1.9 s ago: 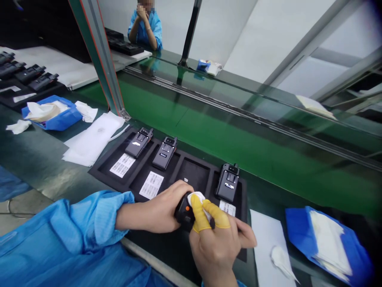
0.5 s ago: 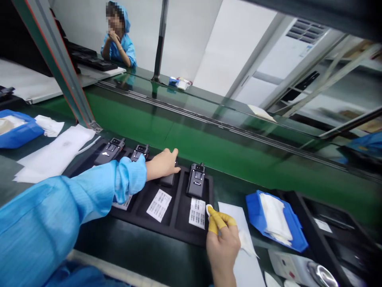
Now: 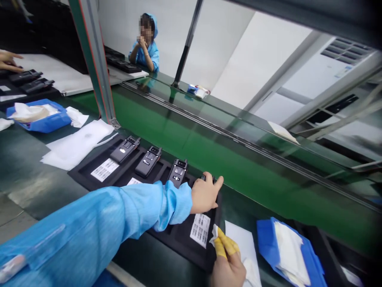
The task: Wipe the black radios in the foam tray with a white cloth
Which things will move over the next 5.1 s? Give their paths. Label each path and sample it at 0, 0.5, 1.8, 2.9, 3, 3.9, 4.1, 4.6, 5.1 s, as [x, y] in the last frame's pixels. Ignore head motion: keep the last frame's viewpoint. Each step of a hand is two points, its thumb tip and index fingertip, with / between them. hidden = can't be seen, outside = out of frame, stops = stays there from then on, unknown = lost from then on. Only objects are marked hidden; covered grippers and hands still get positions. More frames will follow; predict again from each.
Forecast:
black radio: [207, 182] [196, 205] [188, 216] [186, 219] [186, 219] [188, 219] stops
small white wiping cloth: [215, 234] [228, 228] [198, 208] [194, 215] [194, 217] [198, 208] [202, 209] [217, 214] [210, 209]
left hand: [217, 209]/[221, 177] [187, 220]/[207, 199] [178, 223]/[200, 210] [178, 225]/[200, 215] [178, 227]/[199, 215] [179, 225]/[198, 214] [182, 226]/[201, 213] [178, 225]/[199, 213] [177, 225]/[199, 213]
right hand: [217, 240]/[218, 233] [230, 243]/[230, 229] [210, 233]/[194, 222] [213, 236]/[195, 229] [212, 236]/[195, 227] [210, 231]/[195, 223] [211, 235]/[197, 224] [223, 233]/[216, 220] [223, 229]/[210, 213]

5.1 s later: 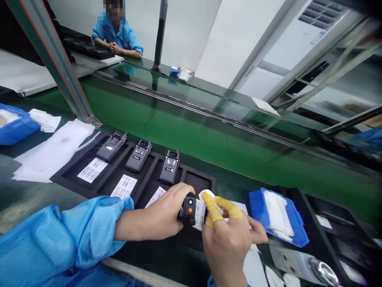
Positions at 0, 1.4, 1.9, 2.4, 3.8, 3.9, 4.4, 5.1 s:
black radio: [188, 210] [186, 208] [180, 200] [187, 210] stops
small white wiping cloth: [207, 196] [209, 208] [328, 266] [271, 225] [192, 201] [193, 202] [197, 211] [202, 211]
left hand: [177, 217]/[196, 202] [177, 216]/[195, 200] [182, 207]/[195, 192] [177, 218]/[197, 198] [176, 218]/[196, 203] [176, 218]/[195, 203] [179, 218]/[194, 203] [180, 219]/[195, 203]
right hand: [220, 212]/[207, 200] [222, 223]/[209, 213] outside [270, 238]/[257, 223] [214, 222]/[195, 218] [213, 225]/[196, 224] [218, 230]/[201, 230] [217, 229]/[203, 220]

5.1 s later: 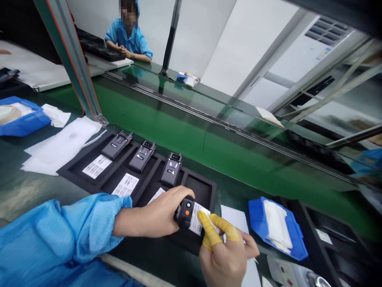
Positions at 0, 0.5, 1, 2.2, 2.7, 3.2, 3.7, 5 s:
black radio: [185, 212] [203, 196] [201, 181] stops
small white wiping cloth: [202, 214] [244, 224] [341, 254] [209, 174] [206, 174] [209, 172] [217, 177] [206, 169]
left hand: [180, 220]/[195, 205] [209, 207]/[209, 164] [195, 201]/[205, 186] [188, 224]/[199, 204] [187, 223]/[198, 204] [188, 223]/[197, 206] [188, 217]/[198, 205] [188, 219]/[197, 206]
right hand: [216, 233]/[202, 223] [258, 239]/[247, 224] [344, 271]/[340, 254] [217, 182]/[210, 188] [216, 184]/[208, 185] [219, 183]/[214, 189] [225, 186]/[220, 191] [215, 177]/[207, 180]

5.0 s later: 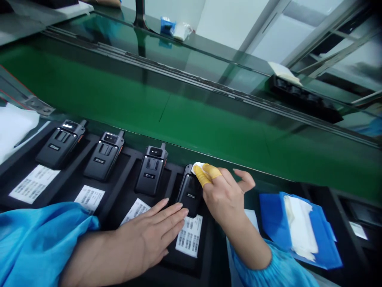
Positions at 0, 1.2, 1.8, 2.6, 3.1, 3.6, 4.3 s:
small white wiping cloth: [198, 167] [190, 194] [198, 200] [205, 219] outside [255, 230] [152, 156]
left hand: [173, 247]/[186, 223] [172, 248]/[186, 225] [173, 248]/[187, 224] [170, 246]/[186, 223] [135, 248]/[152, 215] [136, 250]/[146, 211] [136, 238]/[145, 210]
right hand: [211, 179]/[200, 183] [200, 211]/[189, 207] [211, 217]/[196, 211] [224, 241]/[215, 246] outside unknown

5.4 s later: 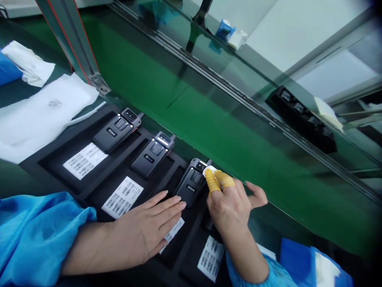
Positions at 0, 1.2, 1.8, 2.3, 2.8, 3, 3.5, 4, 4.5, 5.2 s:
small white wiping cloth: [209, 171] [200, 163] [210, 169] [199, 163] [208, 170] [216, 172] [210, 166] [192, 189] [189, 184] [205, 199]
right hand: [221, 187]/[212, 194] [215, 177]/[204, 176] [221, 185]/[213, 191] [212, 179]/[201, 180] [220, 185]/[209, 185] [228, 187]/[217, 186] [223, 182]/[213, 185] [201, 205]/[190, 197] [198, 203]/[187, 196] [216, 217]/[205, 219]

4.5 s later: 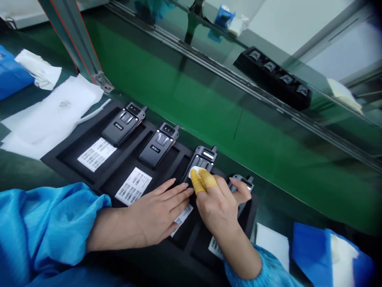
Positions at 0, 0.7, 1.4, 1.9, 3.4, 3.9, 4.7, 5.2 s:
small white wiping cloth: [195, 171] [212, 185] [216, 188] [164, 138] [170, 134] [185, 140] [170, 140] [167, 134]
left hand: [183, 224]/[193, 201] [180, 223]/[192, 202] [158, 246]/[157, 243] [143, 213]/[148, 184] [141, 202]/[150, 184] stops
right hand: [205, 189]/[194, 183] [224, 201]/[213, 204] [231, 209]/[218, 204] [177, 149]/[169, 150] [181, 145]/[173, 150] [193, 151]/[187, 157] [180, 149]/[176, 159] [178, 143]/[170, 145]

